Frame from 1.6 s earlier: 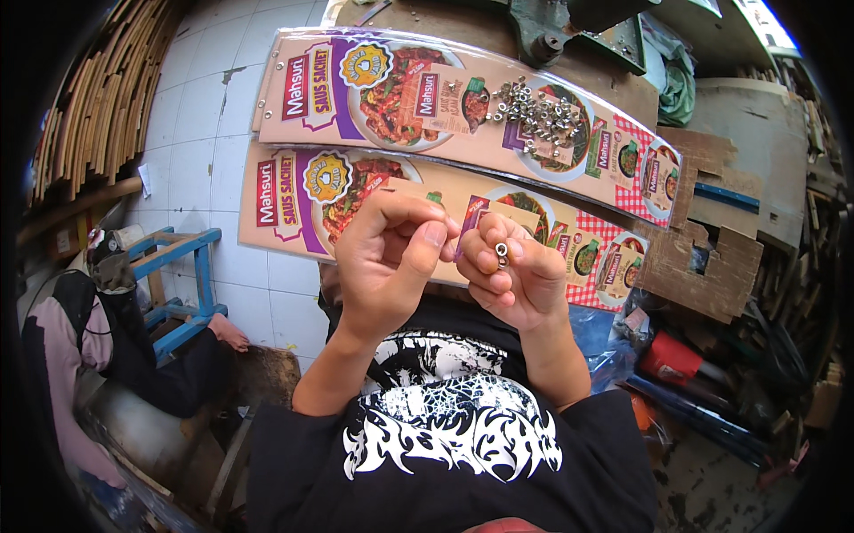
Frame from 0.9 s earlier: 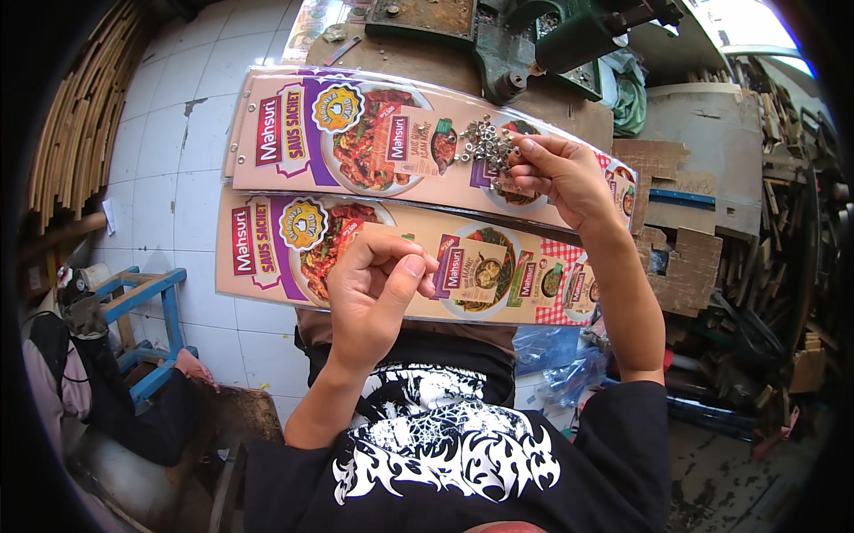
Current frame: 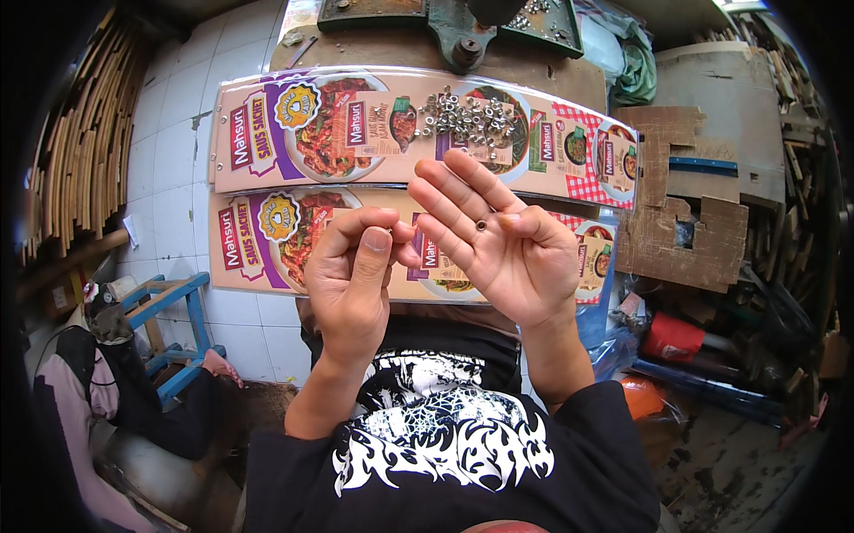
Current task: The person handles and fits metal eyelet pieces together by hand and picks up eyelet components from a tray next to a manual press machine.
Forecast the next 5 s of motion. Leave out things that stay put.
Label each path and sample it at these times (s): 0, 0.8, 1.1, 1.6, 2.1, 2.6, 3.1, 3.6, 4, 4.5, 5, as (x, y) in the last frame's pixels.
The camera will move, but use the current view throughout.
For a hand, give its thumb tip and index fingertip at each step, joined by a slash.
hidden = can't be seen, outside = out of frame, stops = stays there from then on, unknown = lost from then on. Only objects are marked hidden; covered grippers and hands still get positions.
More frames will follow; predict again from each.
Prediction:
small dark metal eyelet: (480, 225) (471, 249) (526, 142) (572, 45) hidden hidden hidden hidden hidden hidden hidden
small metal eyelet: (390, 231) (428, 254) hidden hidden hidden hidden hidden hidden hidden hidden hidden
left hand: (368, 234)/(387, 213) (428, 266)/(425, 238) (446, 259)/(451, 247) (377, 204)/(373, 176) (355, 204)/(354, 185) (358, 207)/(357, 191) stops
right hand: (513, 216)/(448, 154) (499, 223)/(458, 173) (500, 214)/(445, 180) (583, 22)/(569, 17) outside (578, 40)/(563, 38) (562, 31)/(543, 23) (565, 51)/(538, 38) (549, 57)/(543, 46) (543, 46)/(540, 35) (548, 44)/(537, 34)

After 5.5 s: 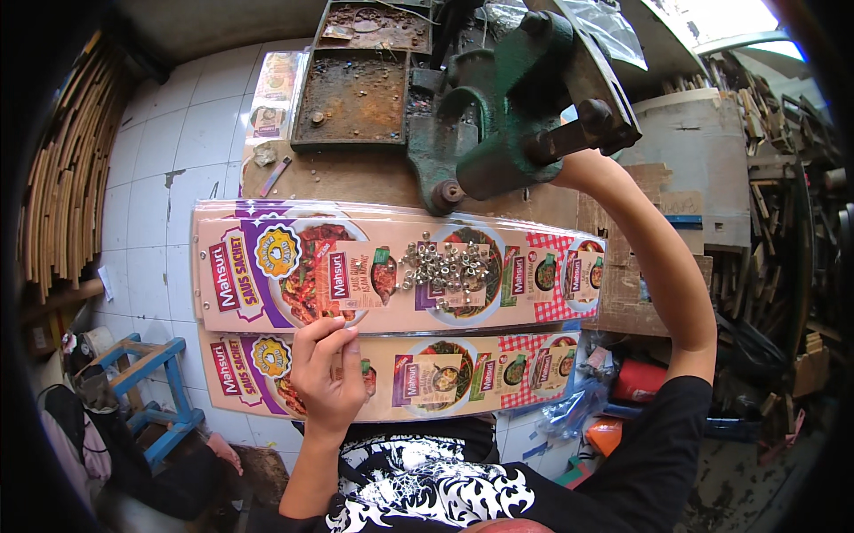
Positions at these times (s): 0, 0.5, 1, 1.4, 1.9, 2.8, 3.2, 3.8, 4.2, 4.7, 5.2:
joined metal eyelet pieces: hidden hidden hidden hidden (480, 357) (454, 418) (454, 418) (440, 420) (438, 391) hidden hidden
left hand: (347, 339)/(346, 331) (354, 340)/(350, 332) (348, 338)/(347, 331) (343, 343)/(343, 333) (435, 387)/(439, 377) (434, 414)/(449, 420) (440, 421)/(449, 432) (433, 422)/(428, 421) (428, 396)/(427, 391) (374, 347)/(372, 335) (373, 346)/(371, 336)
right hand: (516, 163)/(509, 148) (525, 159)/(515, 131) (548, 132)/(547, 114) (551, 153)/(536, 143) (497, 353)/(475, 337) (471, 417)/(454, 402) (465, 415)/(451, 398) (463, 415)/(449, 393) (444, 398)/(443, 378) (469, 284)/(464, 266) (468, 275)/(455, 259)

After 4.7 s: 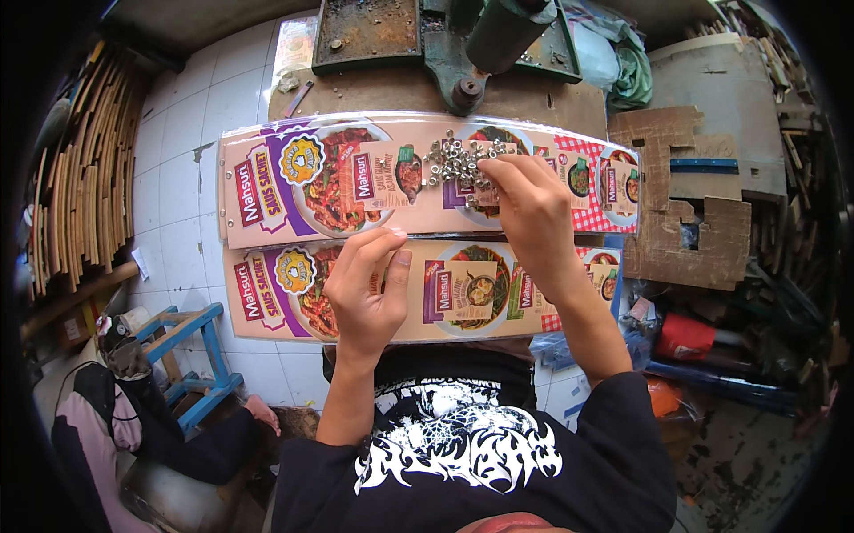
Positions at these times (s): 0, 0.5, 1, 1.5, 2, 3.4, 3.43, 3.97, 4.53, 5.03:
left hand: (401, 250)/(398, 235) (401, 254)/(398, 241) (402, 264)/(401, 253) (408, 266)/(409, 254) (410, 262)/(410, 251) (409, 264)/(408, 253) (409, 264)/(408, 253) (404, 268)/(405, 256) (401, 261)/(404, 251) (402, 257)/(402, 247)
right hand: (499, 184)/(491, 162) (497, 177)/(482, 158) (559, 63)/(549, 58) (562, 54)/(555, 49) (564, 144)/(539, 153) (542, 77)/(538, 63) (550, 62)/(547, 47) (532, 45)/(520, 33) (539, 29)/(530, 26) (579, 80)/(569, 67)

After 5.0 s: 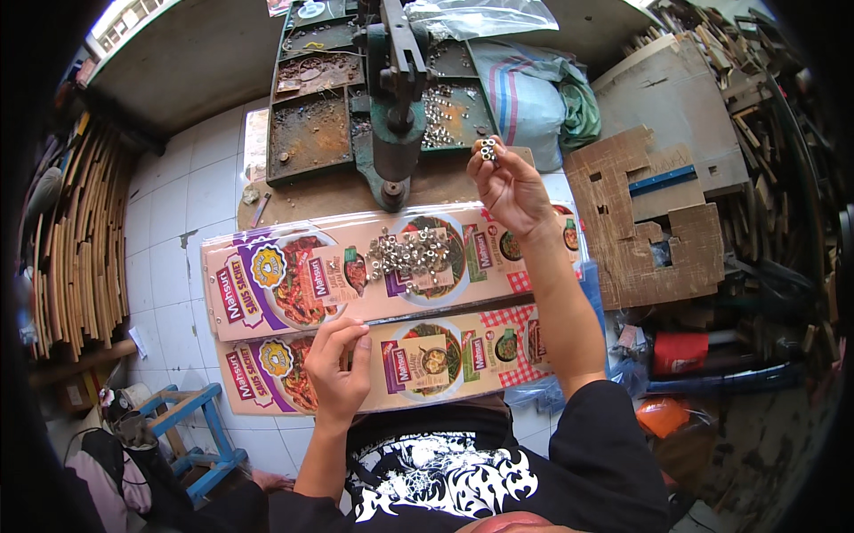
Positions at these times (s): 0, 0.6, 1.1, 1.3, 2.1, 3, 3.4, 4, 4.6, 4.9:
small handful of silver eyelets: (488, 149) (412, 329) (408, 348) (410, 347) (420, 345) (460, 322) (458, 308) (432, 320) (421, 327) (422, 327)
left hand: (363, 338)/(362, 330) (371, 367)/(366, 356) (399, 367)/(396, 356) (396, 360)/(399, 352) (403, 350)/(410, 334) (317, 69)/(315, 64) (293, 96)/(297, 85) (407, 328)/(409, 311) (397, 341)/(402, 323) (409, 352)/(413, 341)
right hand: (499, 149)/(489, 138) (449, 281)/(383, 288) (453, 297)/(373, 299) unknown

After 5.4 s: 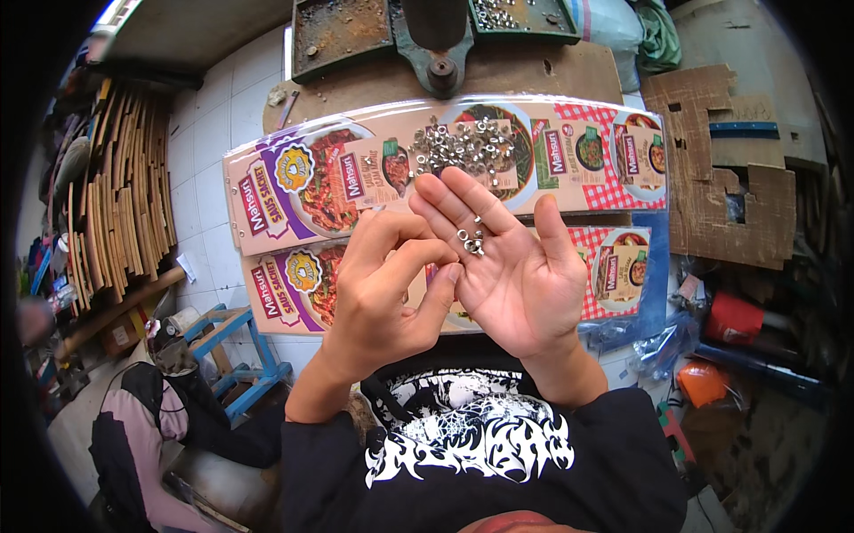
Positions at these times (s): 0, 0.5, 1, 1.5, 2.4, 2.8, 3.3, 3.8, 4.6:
small handful of silver eyelets: (472, 241) (494, 233) (499, 238) (488, 256) (521, 228) hidden hidden hidden hidden
left hand: (443, 267)/(442, 253) outside (298, 106)/(293, 86) (448, 276)/(442, 255) (427, 267)/(418, 240) (398, 245)/(394, 229) (406, 243)/(403, 227) (369, 233)/(364, 209) (383, 210)/(375, 168)
right hand: (551, 189)/(444, 173) (551, 188)/(470, 169) (514, 230)/(466, 175) (493, 275)/(450, 186) (549, 193)/(510, 189) (415, 156)/(457, 153) (439, 141)/(452, 137) (447, 159)/(432, 145) outside

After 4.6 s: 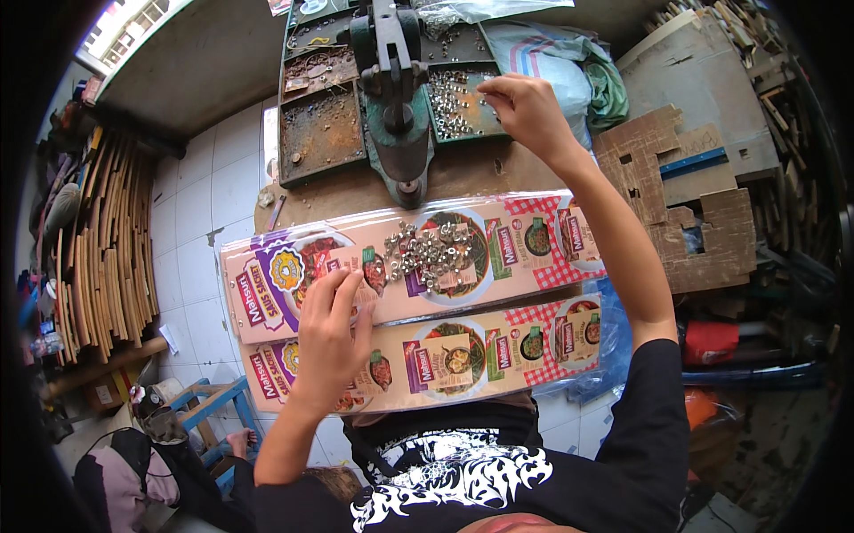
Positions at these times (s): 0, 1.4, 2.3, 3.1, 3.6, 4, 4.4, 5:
left hand: (366, 308)/(358, 273) (368, 317)/(357, 292) stops
right hand: (487, 95)/(482, 86) (466, 58)/(465, 52) (469, 116)/(466, 114) (467, 76)/(452, 72) (475, 89)/(465, 83) (460, 120)/(455, 118) (463, 119)/(460, 118) (467, 94)/(465, 89)

